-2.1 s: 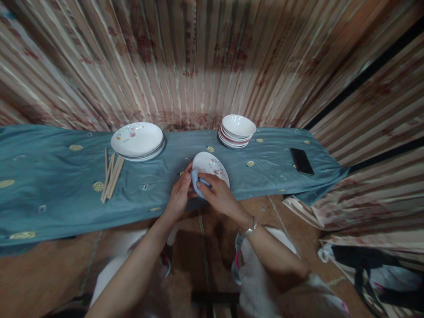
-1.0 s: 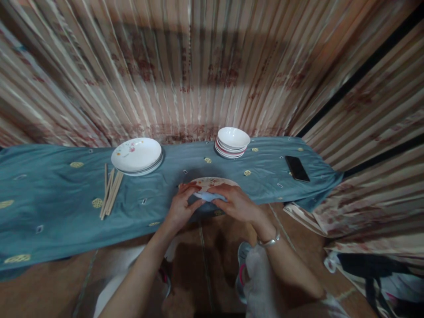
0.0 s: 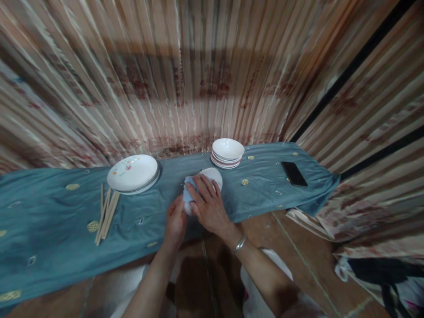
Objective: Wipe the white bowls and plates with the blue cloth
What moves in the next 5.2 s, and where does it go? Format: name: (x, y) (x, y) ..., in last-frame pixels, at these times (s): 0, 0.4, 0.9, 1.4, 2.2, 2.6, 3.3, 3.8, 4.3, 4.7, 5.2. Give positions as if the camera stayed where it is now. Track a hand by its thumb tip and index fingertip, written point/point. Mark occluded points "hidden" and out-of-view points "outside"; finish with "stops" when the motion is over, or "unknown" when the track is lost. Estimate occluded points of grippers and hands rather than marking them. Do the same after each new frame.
white floral plate: (203, 189) (197, 193) (195, 191) (190, 190) (186, 195) (187, 193) (194, 188) (200, 185) (202, 191) (211, 197) (216, 195)
blue cloth: (189, 190) (208, 172) (215, 179) (210, 185) (205, 193) (191, 204) (182, 199) (194, 188) (196, 185) (205, 172) (214, 171)
left hand: (188, 196)/(190, 195) (184, 193)/(190, 191) (176, 194)/(180, 190) (171, 193)/(176, 186) (169, 196)/(174, 188) (169, 195)/(176, 189) (174, 194)/(184, 192) (191, 196)/(197, 194) (206, 207)/(212, 206) (213, 215)/(220, 221) (215, 220)/(221, 228)
right hand: (192, 202)/(186, 185) (210, 183)/(207, 168) (217, 184)/(215, 173) (211, 190)/(211, 179) (205, 201)/(206, 187) (197, 216)/(191, 200) (188, 211)/(177, 199) (197, 199)/(190, 182) (202, 193)/(191, 181) (211, 176)/(200, 171) (218, 171)/(211, 172)

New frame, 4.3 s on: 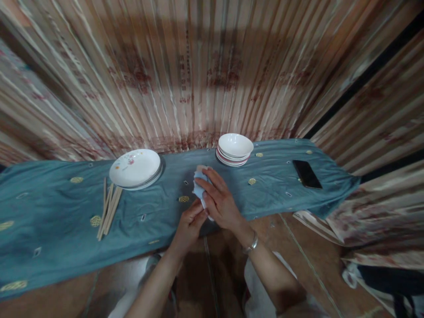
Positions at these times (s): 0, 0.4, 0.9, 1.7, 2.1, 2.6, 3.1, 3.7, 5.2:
white floral plate: (205, 191) (215, 197) (221, 196) (194, 193) (189, 192) (189, 191) (194, 191) stops
blue cloth: (199, 185) (210, 171) (219, 169) (216, 181) (210, 185) (195, 197) (201, 186) (204, 184) (197, 200)
left hand: (210, 209)/(216, 208) (217, 218)/(224, 224) (219, 223)/(225, 232) (183, 197)/(182, 196) (179, 197)/(179, 192) (179, 193)/(181, 186) (188, 199)/(191, 192) (190, 200)/(194, 194) (188, 197)/(189, 190)
right hand: (205, 194)/(194, 180) (216, 176)/(204, 169) (224, 170)/(216, 169) (218, 180)/(210, 178) (213, 193)/(211, 182) (199, 209)/(193, 191) (201, 202)/(199, 182) (206, 191)/(203, 176) (201, 206)/(196, 188)

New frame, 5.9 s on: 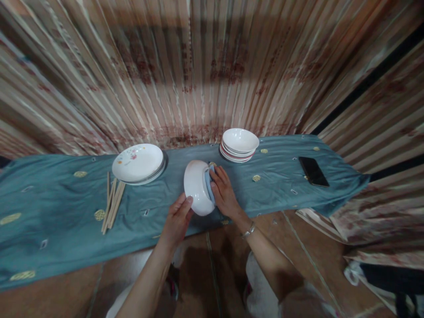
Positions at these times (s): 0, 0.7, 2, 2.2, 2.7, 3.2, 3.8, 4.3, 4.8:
white floral plate: (199, 187) (198, 187) (201, 187) (202, 187) (202, 187) (197, 188) (198, 187) (199, 183) (218, 186)
blue cloth: (209, 181) (213, 191) (205, 181) (211, 179) (214, 183) (216, 193) (200, 202) (216, 188) (244, 177)
left hand: (197, 196)/(197, 191) (192, 194)/(193, 190) (197, 198)/(201, 191) (200, 199)/(204, 190) (198, 198)/(201, 192) (190, 193)/(190, 190) (194, 191)/(196, 186) (205, 196)/(204, 186) (191, 193)/(185, 184)
right hand: (212, 184)/(208, 171) (217, 192)/(212, 181) (209, 188)/(205, 169) (214, 180)/(210, 165) (218, 179)/(214, 170) (219, 190)/(215, 182) (203, 212)/(204, 191) (220, 197)/(216, 179) (241, 181)/(238, 183)

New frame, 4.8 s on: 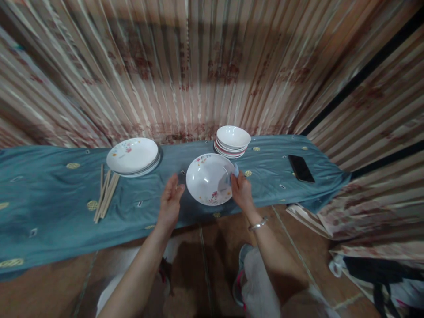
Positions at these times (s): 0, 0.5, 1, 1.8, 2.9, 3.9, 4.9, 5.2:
white floral plate: (211, 179) (220, 185) (239, 180) (243, 180) stops
white floral plate: (132, 155) (132, 155) (132, 155) (132, 155) (132, 155) (132, 157) (165, 176) (182, 194)
blue cloth: (235, 171) (242, 176) (257, 173) (261, 170) (188, 187) (165, 169) (192, 207) (211, 224)
left hand: (184, 184)/(179, 176) (205, 194)/(201, 183) (228, 193)/(224, 182) (235, 196)/(230, 184) (167, 184)/(160, 176) (125, 177)/(115, 167) (154, 194)/(152, 195) (167, 201)/(166, 201)
right hand: (233, 174)/(230, 177) (241, 174)/(239, 185) (257, 169)/(257, 175) (262, 167)/(262, 171) (189, 184)/(185, 187) (155, 161)/(159, 164) (184, 186)/(186, 198) (206, 201)/(205, 212)

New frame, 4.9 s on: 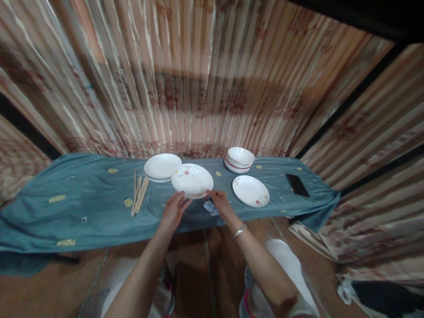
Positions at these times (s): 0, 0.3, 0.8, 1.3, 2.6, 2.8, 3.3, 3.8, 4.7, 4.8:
white floral plate: (192, 180) (204, 195) (205, 196) (205, 195) (204, 196) (205, 196) (205, 198) (205, 198) (207, 195) (208, 194)
blue cloth: (211, 207) (228, 220) (211, 194) (208, 192) (194, 203) (192, 198) (197, 184) (211, 192) (197, 199) (197, 196)
left hand: (185, 192)/(183, 193) (193, 199)/(191, 200) (193, 196)/(195, 199) (194, 195)/(194, 198) (189, 192)/(187, 188) (188, 192)/(188, 188) (191, 195)/(189, 190) (191, 195)/(188, 189) (195, 193)/(191, 187) (195, 193)/(191, 187)
right hand: (206, 189)/(206, 200) (225, 200)/(221, 212) (217, 195)/(215, 186) (211, 193)/(213, 190) (200, 211)/(192, 211) (195, 205)/(186, 199) (202, 194)/(194, 185) (214, 200)/(211, 199) (206, 209)/(196, 200) (205, 207)/(196, 196)

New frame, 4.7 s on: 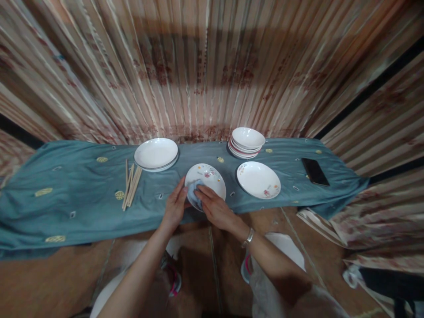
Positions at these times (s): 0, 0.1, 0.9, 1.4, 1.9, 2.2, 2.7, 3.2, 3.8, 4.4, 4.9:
blue cloth: (193, 192) (194, 188) (209, 189) (196, 195) (187, 177) (191, 171) (209, 171) (216, 185) (210, 205) (192, 196) (190, 187)
right hand: (204, 203)/(192, 192) (203, 200)/(193, 188) (215, 200)/(208, 191) (208, 208)/(195, 200) (192, 191)/(185, 177) (195, 180)/(189, 167) (213, 178)/(210, 167) (226, 188)/(218, 182) (216, 213)/(213, 213) (194, 206)/(193, 205) (188, 193)/(188, 188)

